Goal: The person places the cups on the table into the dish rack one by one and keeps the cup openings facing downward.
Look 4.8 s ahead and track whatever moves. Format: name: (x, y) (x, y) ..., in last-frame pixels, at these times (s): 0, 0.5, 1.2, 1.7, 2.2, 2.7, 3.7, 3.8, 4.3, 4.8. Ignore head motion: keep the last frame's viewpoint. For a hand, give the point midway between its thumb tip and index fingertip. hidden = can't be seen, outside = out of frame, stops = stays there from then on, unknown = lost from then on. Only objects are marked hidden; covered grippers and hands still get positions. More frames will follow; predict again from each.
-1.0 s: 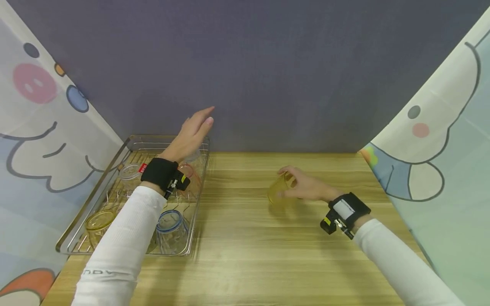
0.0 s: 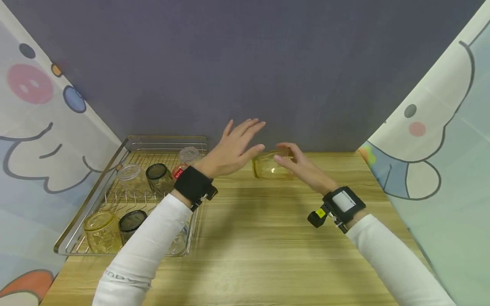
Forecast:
light amber glass cup: hidden (280, 170) (273, 168) (270, 166) (259, 164) (242, 159) (236, 158) (235, 158) (225, 150) (211, 140)

